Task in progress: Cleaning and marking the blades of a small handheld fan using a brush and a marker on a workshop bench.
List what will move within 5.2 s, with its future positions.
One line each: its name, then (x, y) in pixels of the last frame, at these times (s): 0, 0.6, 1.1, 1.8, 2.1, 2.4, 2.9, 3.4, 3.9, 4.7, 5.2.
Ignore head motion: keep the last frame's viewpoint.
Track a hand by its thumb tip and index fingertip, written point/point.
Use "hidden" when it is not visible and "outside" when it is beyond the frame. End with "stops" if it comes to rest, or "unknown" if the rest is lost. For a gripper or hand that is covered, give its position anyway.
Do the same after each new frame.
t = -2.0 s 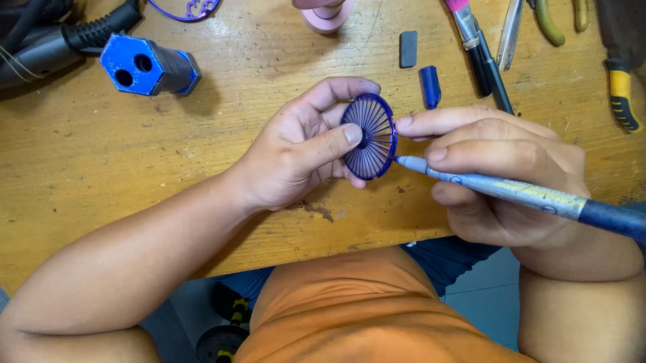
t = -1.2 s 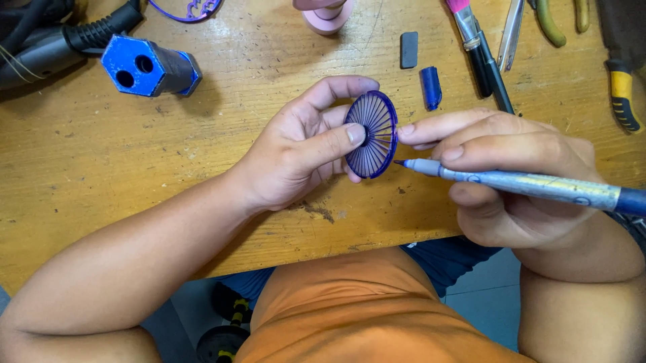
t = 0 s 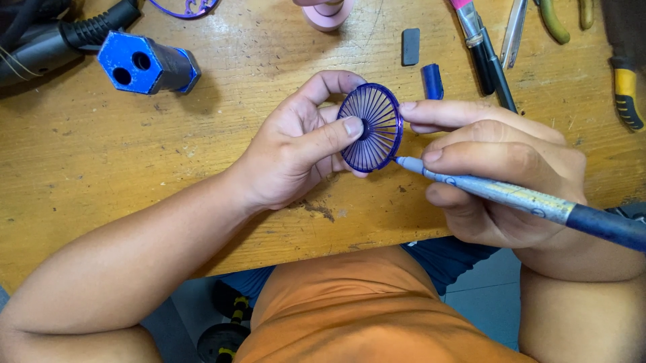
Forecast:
round purple fan grille: (369, 127) (370, 131) (369, 133) (370, 135) (370, 136) (370, 136) (376, 146) (379, 149) (364, 127) (357, 110) (357, 110)
blue marker pen: (525, 200) (531, 185) (529, 192) (532, 184) (531, 189) (530, 186) (549, 170) (595, 160) (590, 131) (521, 58) (471, 73)
left hand: (356, 129)/(362, 91) (357, 130)/(365, 93) (357, 132)/(366, 92) (359, 134)/(368, 92) (360, 135)/(370, 92) (359, 134)/(371, 91) (364, 147)/(383, 97) (371, 164)/(358, 124) (362, 135)/(346, 69) (356, 215)/(359, 167) (363, 170)/(361, 112)
right hand: (436, 190)/(432, 161) (449, 167)/(447, 140) (446, 178)/(444, 153) (455, 177)/(449, 146) (450, 180)/(447, 154) (449, 181)/(443, 154) (499, 182)/(486, 145) (613, 183)/(577, 138) (587, 144)/(562, 102) (481, 32)/(478, 13) (435, 86)/(453, 48)

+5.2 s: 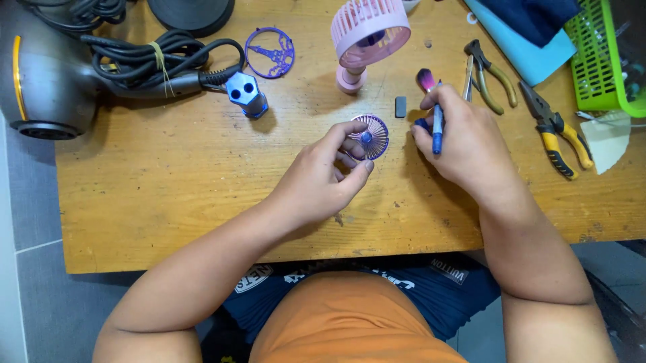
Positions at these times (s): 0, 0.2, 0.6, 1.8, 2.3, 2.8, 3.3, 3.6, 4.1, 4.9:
round purple fan grille: (366, 137) (366, 137) (366, 137) (366, 137) (366, 137) (366, 137) (366, 137) (366, 137) (366, 136) (413, 125)
blue marker pen: (438, 119) (422, 150) (473, 140) (491, 125) (465, 111) (421, 113) (432, 103) stops
blue marker cap: (421, 124) (378, 153) (366, 145) (428, 98) (425, 83) (419, 78) stops
left hand: (369, 167)/(369, 131) (376, 170)/(376, 128) (357, 159)/(370, 132) (236, 53)/(152, 13) (199, 46)/outside (248, 85)/(189, 28) (356, 153)/(337, 98) (374, 174)/(354, 102) (334, 140)/(342, 120) (382, 189)/(358, 107)
right hand: (417, 127)/(426, 106) (384, 162)/(407, 136) (452, 143)/(428, 130) (462, 112)/(453, 96) (432, 100)/(428, 86) (445, 124)/(410, 90) (452, 103)/(450, 88) (452, 98)/(457, 78) (365, 167)/(369, 99) (446, 146)/(425, 85)

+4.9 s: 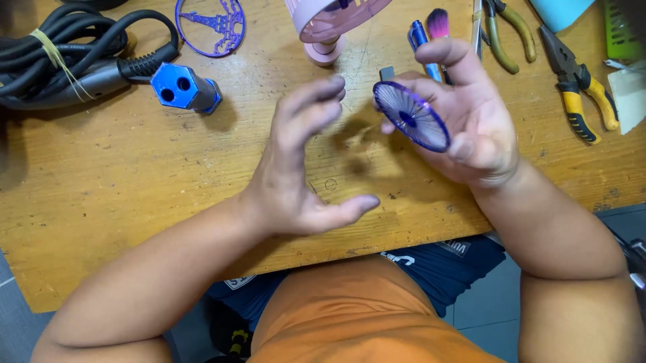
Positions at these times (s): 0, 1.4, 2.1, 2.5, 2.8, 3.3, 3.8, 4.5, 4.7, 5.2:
round purple fan grille: (410, 117) (366, 133) (361, 137) (358, 127) (355, 123) (360, 125) (363, 136) stops
pink-bristled brush with black handle: (441, 35) (441, 35) (441, 35) (452, 62) (483, 58) (430, 144) (403, 148) (396, 158) (409, 157) (412, 152)
left hand: (375, 200)/(334, 108) (384, 163)/(348, 90) (382, 175)/(352, 91) (376, 167)/(349, 84) (372, 163)/(349, 81) (373, 161)/(358, 85) (375, 169)/(364, 101) stops
right hand: (455, 149)/(423, 55) (394, 161)/(391, 110) (467, 69)/(452, 46) (446, 70)/(454, 53) (494, 34)/(485, 38) (408, 152)/(396, 122) (374, 150)/(373, 140) (374, 157)/(371, 144) (382, 158)/(378, 136) (384, 149)/(381, 134)

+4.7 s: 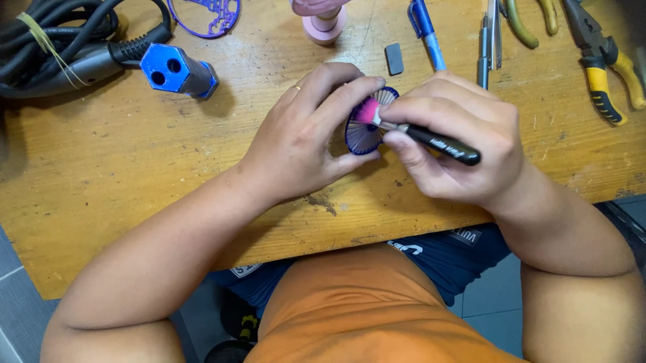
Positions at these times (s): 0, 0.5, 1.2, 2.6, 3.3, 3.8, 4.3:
pink-bristled brush with black handle: (414, 133) (418, 127) (413, 140) (405, 149) (389, 150) (395, 153) (410, 137)
left hand: (381, 151)/(377, 81) (381, 153)/(372, 78) (385, 150)/(376, 85) (385, 152)/(376, 84) (382, 150)/(367, 80) (386, 153)/(371, 82) (382, 146)/(367, 71)
right hand: (386, 138)/(383, 115) (389, 128)/(386, 113) (383, 139)/(381, 130) (377, 148)/(375, 138) (366, 157)/(361, 132) (373, 161)/(362, 136) (389, 146)/(382, 124)

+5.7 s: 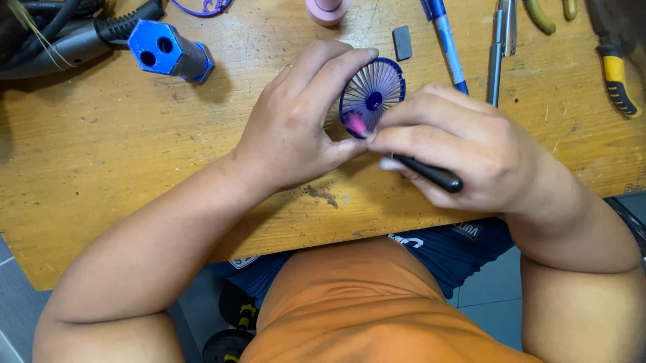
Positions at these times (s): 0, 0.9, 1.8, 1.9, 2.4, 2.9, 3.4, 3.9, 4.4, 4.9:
round purple fan grille: (372, 99) (373, 100) (370, 99) (364, 89) (371, 97) (375, 112) stops
pink-bristled brush with black handle: (404, 158) (411, 155) (407, 162) (412, 142) (419, 138) (429, 149) (422, 176) (412, 168) (457, 154) (429, 164)
left hand: (379, 126)/(366, 52) (375, 127)/(369, 51) (377, 125)/(364, 51) (377, 123)/(357, 41) (380, 133)/(370, 50) (382, 154)/(381, 66) (385, 155)/(379, 66) (381, 149)/(377, 63) (388, 154)/(380, 63) (383, 156)/(378, 64)
right hand: (385, 165)/(368, 138) (391, 162)/(377, 141) (391, 161)/(379, 148) (396, 140)/(386, 119) (400, 135)/(390, 120) (402, 145)/(393, 138) (409, 162)/(391, 159) (393, 170)/(378, 151) (428, 147)/(417, 140) (410, 158)/(391, 147)

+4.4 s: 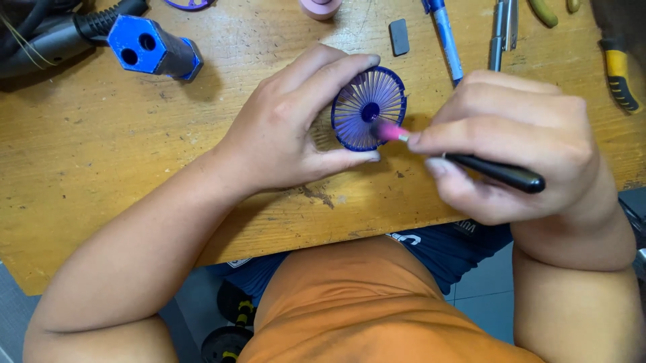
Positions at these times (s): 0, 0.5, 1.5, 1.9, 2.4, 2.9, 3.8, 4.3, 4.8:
round purple fan grille: (369, 110) (366, 110) (364, 114) (367, 123) (366, 116) (363, 132) (370, 117) (363, 114) (364, 110)
pink-bristled brush with black handle: (454, 157) (425, 167) (425, 164) (432, 157) (448, 153) (457, 186) (436, 179) (428, 174) (431, 166)
left hand: (383, 155)/(374, 60) (378, 157)/(371, 61) (375, 163)/(372, 67) (374, 176)/(380, 77) (372, 178)/(375, 65) (355, 206)/(382, 85) (343, 129)/(390, 66) (334, 109)/(392, 71) (339, 108)/(391, 65)
right hand: (424, 150)/(412, 142) (405, 161)/(386, 149) (405, 169)/(383, 150) (407, 162)/(388, 139) (420, 156)/(399, 142) (422, 194)/(404, 169) (407, 192)/(392, 165) (404, 175)/(392, 155) (400, 163)/(395, 143)

